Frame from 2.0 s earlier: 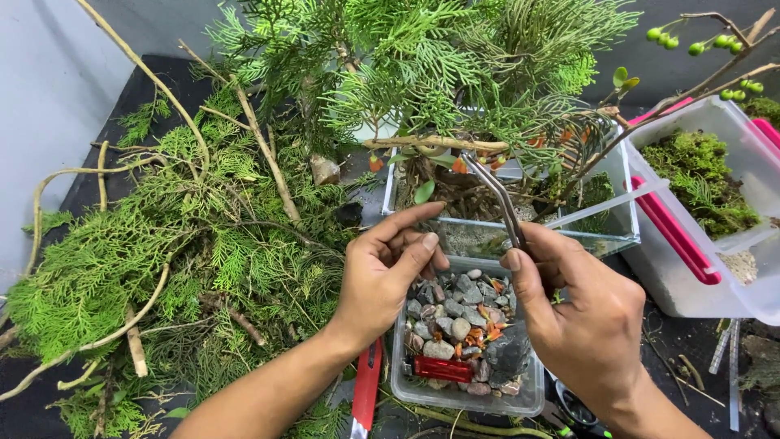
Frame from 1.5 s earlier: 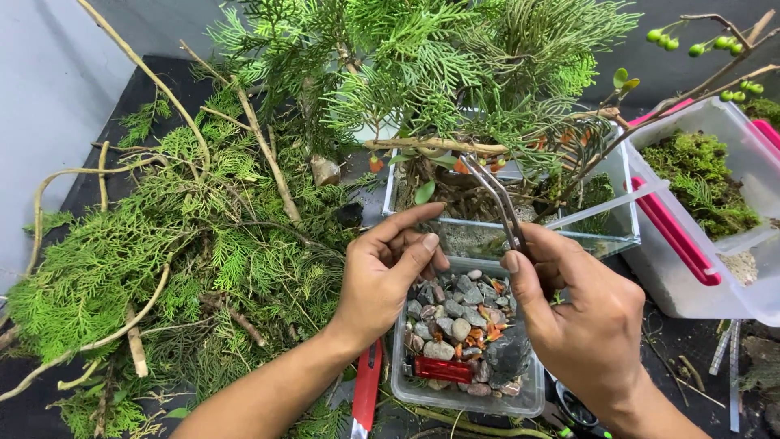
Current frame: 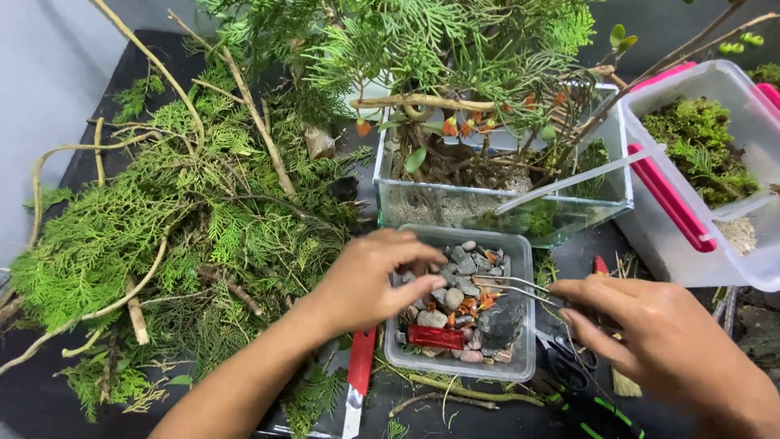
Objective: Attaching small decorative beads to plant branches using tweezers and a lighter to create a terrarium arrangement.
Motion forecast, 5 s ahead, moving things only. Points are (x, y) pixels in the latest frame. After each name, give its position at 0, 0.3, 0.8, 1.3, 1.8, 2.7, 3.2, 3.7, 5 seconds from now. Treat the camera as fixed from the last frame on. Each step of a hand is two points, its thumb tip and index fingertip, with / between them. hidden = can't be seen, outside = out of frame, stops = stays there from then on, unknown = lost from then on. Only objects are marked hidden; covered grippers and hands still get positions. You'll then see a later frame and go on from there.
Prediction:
curved metal tweezers: (544, 295) (564, 277) (581, 273) (582, 272) (555, 274) (568, 287) (578, 297) stops
small orange flower bud: hidden hidden hidden hidden hidden (426, 265) (412, 246) hidden (409, 243)
left hand: (441, 283)/(449, 262) (468, 293)/(479, 275) (456, 270)/(467, 279) (474, 284)/(475, 277) (472, 285)/(475, 279) (429, 256)/(433, 254) (404, 251)/(406, 246) (397, 246)/(395, 245) (409, 253)/(408, 240)
right hand: (565, 323)/(553, 296) (583, 310)/(570, 278) (592, 309)/(583, 275) (586, 308)/(579, 277) (561, 304)/(559, 276) (493, 297)/(511, 282) (478, 282)/(490, 286) (481, 283)/(490, 277) (441, 333)/(445, 321)

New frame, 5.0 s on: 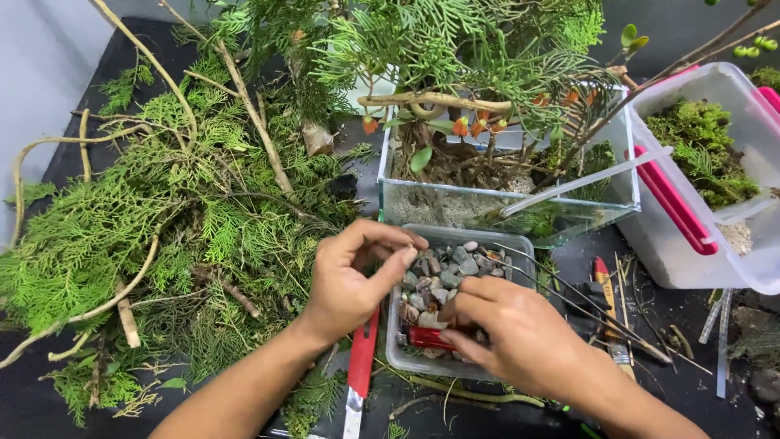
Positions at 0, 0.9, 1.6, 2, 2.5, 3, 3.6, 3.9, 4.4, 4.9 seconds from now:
red lighter: (434, 338) (434, 338) (427, 337) (434, 328) (516, 257) (525, 256) (511, 254) stops
right hand: (443, 337)/(447, 324) (421, 345)/(429, 319) (431, 360)/(439, 329) (441, 338)/(454, 325) (493, 261)/(520, 272) (505, 248)/(513, 254) (483, 253)/(495, 263) (495, 251)/(497, 264) (494, 249)/(490, 243) (492, 248)/(489, 250)

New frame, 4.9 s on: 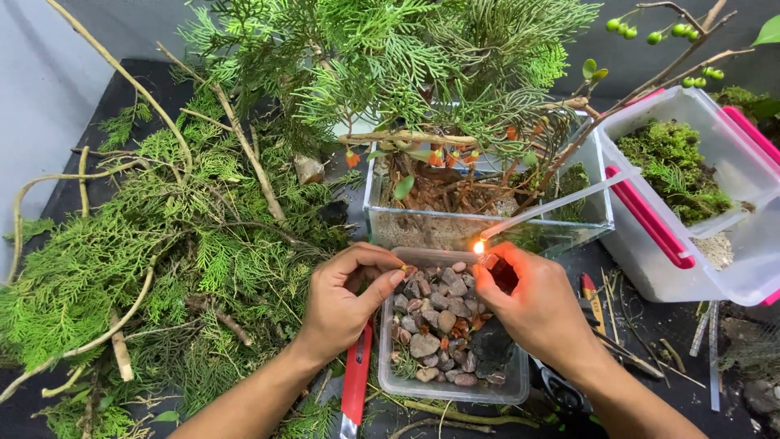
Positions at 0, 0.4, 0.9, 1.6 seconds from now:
red lighter: (496, 270) (497, 269) (495, 270) (473, 289)
right hand: (477, 268)/(475, 269) (480, 268)/(479, 273) (478, 269)/(475, 266) (449, 303)/(461, 273)

